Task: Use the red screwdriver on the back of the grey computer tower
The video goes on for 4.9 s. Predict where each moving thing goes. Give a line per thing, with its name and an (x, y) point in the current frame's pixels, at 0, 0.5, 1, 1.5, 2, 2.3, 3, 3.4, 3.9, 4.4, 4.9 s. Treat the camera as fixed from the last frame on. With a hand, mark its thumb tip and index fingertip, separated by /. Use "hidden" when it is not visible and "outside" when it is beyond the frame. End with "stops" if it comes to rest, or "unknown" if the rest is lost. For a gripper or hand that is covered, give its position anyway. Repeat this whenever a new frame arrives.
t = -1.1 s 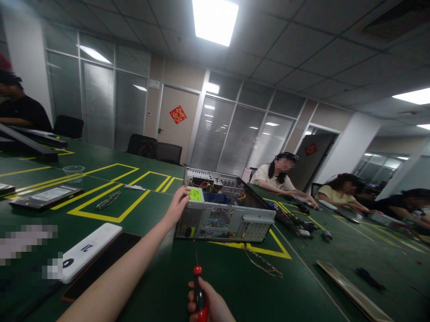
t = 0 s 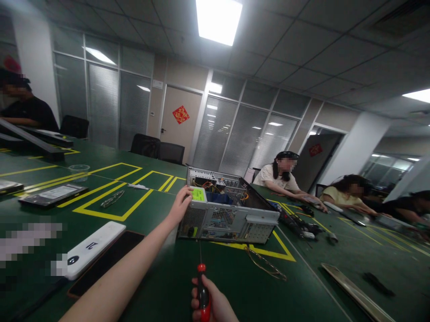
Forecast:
red and black screwdriver: (202, 280) (201, 281) (201, 282) (203, 279) (205, 278) (207, 278) stops
right hand: (197, 271)/(194, 281) (199, 273)/(194, 282) (200, 275)/(194, 282) (196, 272)/(198, 280) (200, 270)/(201, 281) (210, 267)/(200, 276) (210, 265)/(201, 273) (206, 266)/(196, 275) (206, 268)/(201, 276) (208, 265)/(200, 271) (207, 266)/(199, 272)

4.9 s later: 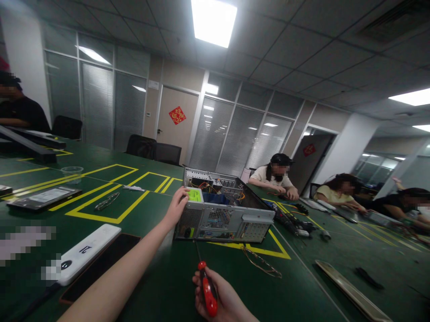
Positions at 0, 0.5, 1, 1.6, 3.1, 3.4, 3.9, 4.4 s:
red and black screwdriver: (204, 276) (207, 275) (206, 276) (205, 276) (215, 253) (217, 245) (215, 243) (210, 245)
right hand: (204, 266)/(196, 272) (204, 268)/(199, 275) (208, 265)/(198, 272) (204, 266)/(199, 274) (212, 242)/(206, 250) (222, 245)/(209, 240) (220, 248)/(212, 241) (217, 275)/(209, 235)

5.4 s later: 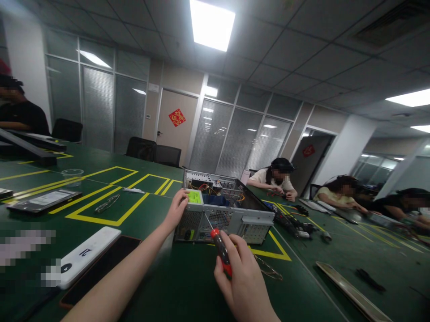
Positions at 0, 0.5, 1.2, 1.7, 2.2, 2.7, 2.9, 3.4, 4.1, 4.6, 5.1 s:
red and black screwdriver: (218, 241) (215, 243) (218, 240) (218, 238) (219, 241) (219, 238) (209, 241) (204, 237) (203, 242) (197, 235) (196, 232)
right hand: (222, 258)/(220, 232) (217, 259)/(216, 236) (227, 263)/(218, 241) (221, 257)/(214, 254) (219, 255)/(216, 241) (229, 259)/(217, 248) (222, 267)/(210, 253) (215, 258)/(204, 247) (204, 260)/(203, 242) (197, 250)/(196, 233) (202, 250)/(194, 228)

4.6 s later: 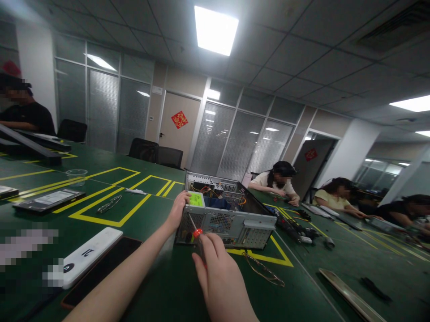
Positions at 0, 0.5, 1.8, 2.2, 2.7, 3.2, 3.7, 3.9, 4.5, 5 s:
red and black screwdriver: (199, 239) (197, 236) (198, 239) (199, 240) (199, 240) (200, 237) (199, 237) (204, 240) (219, 236) (219, 236)
right hand: (198, 254)/(197, 237) (203, 254)/(196, 231) (202, 254)/(200, 228) (203, 256)/(202, 227) (201, 256)/(197, 234) (204, 252)/(199, 233) (202, 255)/(196, 239) (210, 254)/(202, 242) (224, 246)/(217, 237) (224, 246)/(217, 237)

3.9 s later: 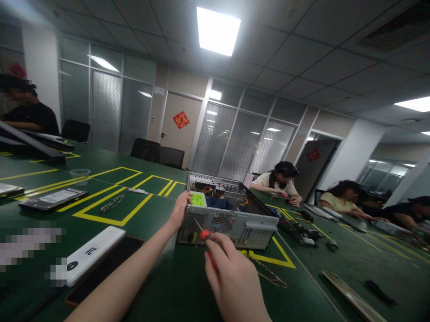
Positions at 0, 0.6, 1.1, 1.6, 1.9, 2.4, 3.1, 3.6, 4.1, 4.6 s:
red and black screwdriver: (206, 240) (221, 236) (221, 236) (221, 236) (221, 235) (217, 239) (221, 241) (222, 242) (219, 242) (224, 238)
right hand: (212, 254)/(204, 242) (226, 246)/(219, 237) (226, 246)/(219, 237) (225, 245)/(219, 237) (226, 244)/(218, 236) (232, 267)/(214, 242) (229, 259)/(224, 246) (228, 260)/(222, 244) (221, 250)/(222, 245) (231, 249)/(230, 251)

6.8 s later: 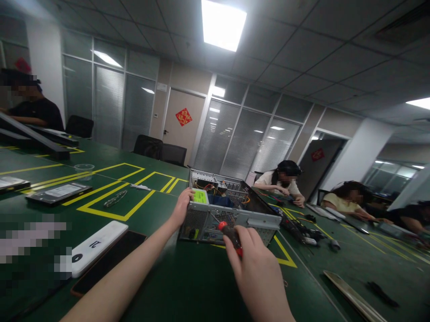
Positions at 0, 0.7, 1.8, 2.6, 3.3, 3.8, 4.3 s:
red and black screwdriver: (226, 231) (228, 230) (228, 231) (227, 238) (225, 248) (225, 240) (199, 249)
right hand: (231, 238)/(229, 236) (233, 233)/(235, 237) (233, 242)/(228, 235) (233, 254)/(231, 243) (231, 248)/(226, 255) (230, 240)/(223, 242) (202, 246)/(192, 251)

